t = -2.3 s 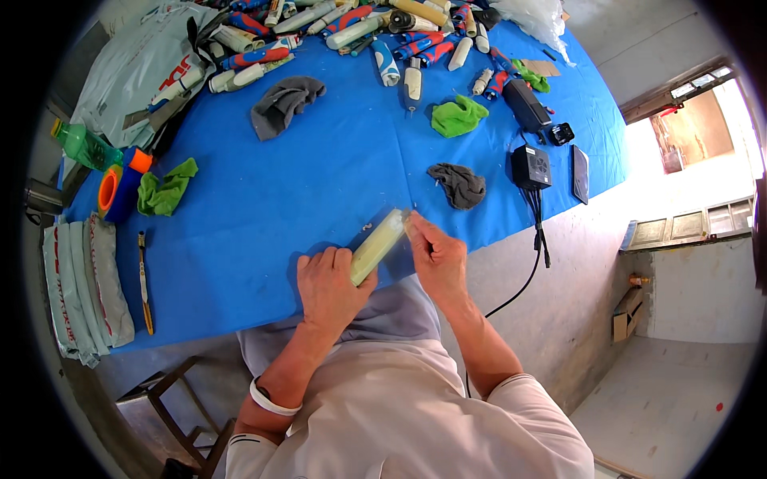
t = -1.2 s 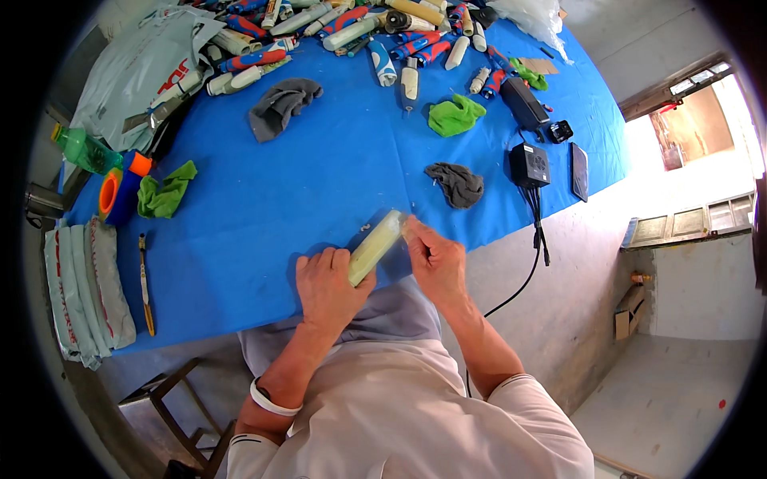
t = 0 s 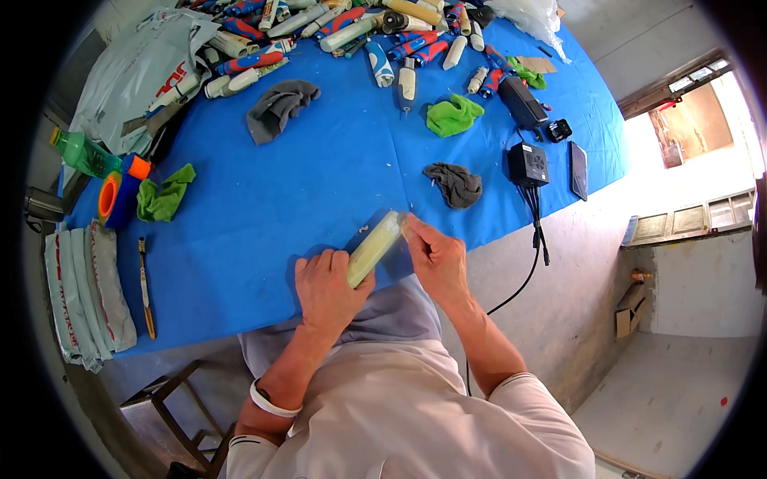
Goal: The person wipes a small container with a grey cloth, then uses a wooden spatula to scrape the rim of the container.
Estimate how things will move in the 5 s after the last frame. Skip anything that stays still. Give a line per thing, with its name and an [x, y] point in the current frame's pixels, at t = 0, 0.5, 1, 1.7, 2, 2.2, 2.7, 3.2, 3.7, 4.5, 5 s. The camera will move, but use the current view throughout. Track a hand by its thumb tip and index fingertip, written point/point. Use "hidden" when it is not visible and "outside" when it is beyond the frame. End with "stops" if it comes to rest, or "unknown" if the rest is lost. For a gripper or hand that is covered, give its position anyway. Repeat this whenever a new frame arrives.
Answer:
small flat scraper: [401, 219] [400, 222] [397, 229] [403, 215] [401, 218] [400, 220] [399, 221] [395, 224] [386, 237] [403, 214] [396, 220]
right hand: [410, 232]/[409, 216] [408, 238]/[407, 220] [403, 244]/[402, 228] [411, 227]/[410, 211] [408, 229]/[408, 215] [406, 232]/[406, 218] [407, 238]/[403, 220] [408, 241]/[401, 222] [396, 250]/[393, 233] [410, 224]/[409, 211] [403, 237]/[402, 220]

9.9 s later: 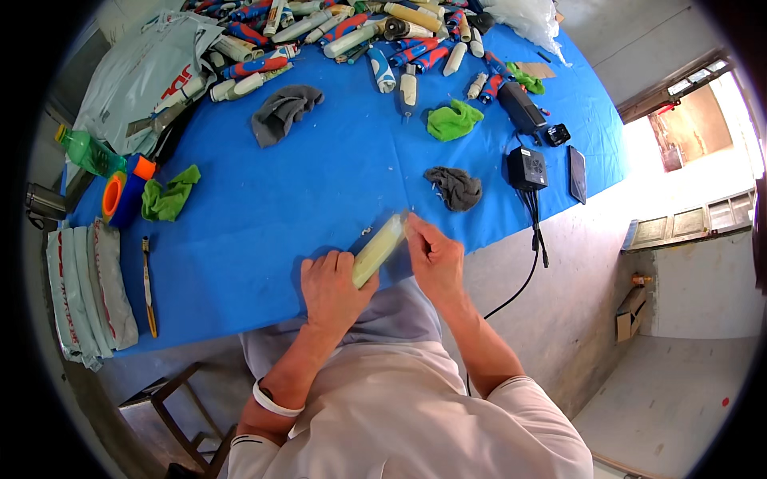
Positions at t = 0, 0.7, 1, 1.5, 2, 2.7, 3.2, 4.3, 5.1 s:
small flat scraper: [405, 218] [406, 220] [403, 223] [402, 224] [389, 235] [399, 221] [397, 227] [406, 218] [399, 222]
right hand: [411, 231]/[412, 216] [411, 230]/[412, 218] [410, 233]/[410, 221] [408, 238]/[409, 224] [399, 244]/[398, 230] [406, 236]/[405, 222] [402, 241]/[401, 226] [412, 230]/[414, 217] [407, 234]/[407, 221]

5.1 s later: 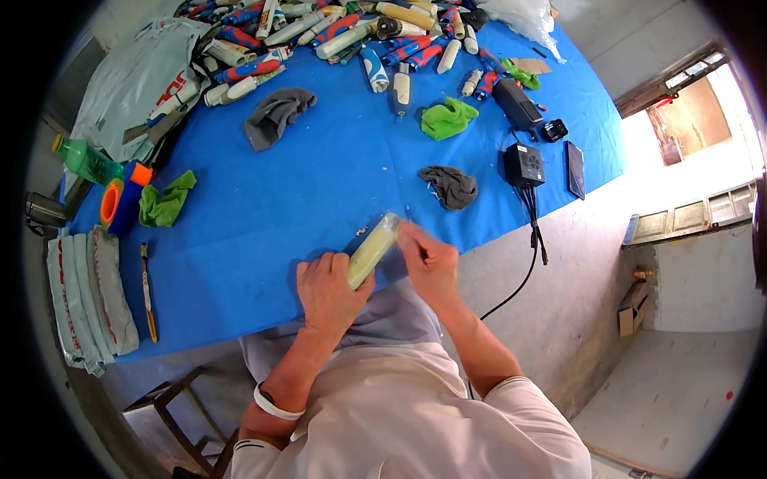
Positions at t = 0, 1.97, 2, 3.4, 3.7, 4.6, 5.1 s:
pale yellow cylindrical container: [373, 250] [374, 251] [375, 251] [373, 251] [373, 249] [347, 248] [347, 249]
small flat scraper: [394, 223] [402, 223] [401, 223] [392, 235] [402, 231] [377, 221] [373, 225]
left hand: [364, 269]/[347, 269] [364, 270]/[348, 270] [364, 270]/[348, 270] [364, 269]/[346, 269] [363, 267]/[345, 270] [341, 268]/[321, 265] [341, 268]/[321, 267]
right hand: [402, 234]/[402, 222] [405, 238]/[403, 223] [404, 238]/[403, 223] [407, 244]/[404, 233] [410, 244]/[408, 231] [384, 233]/[383, 217] [383, 238]/[381, 221]

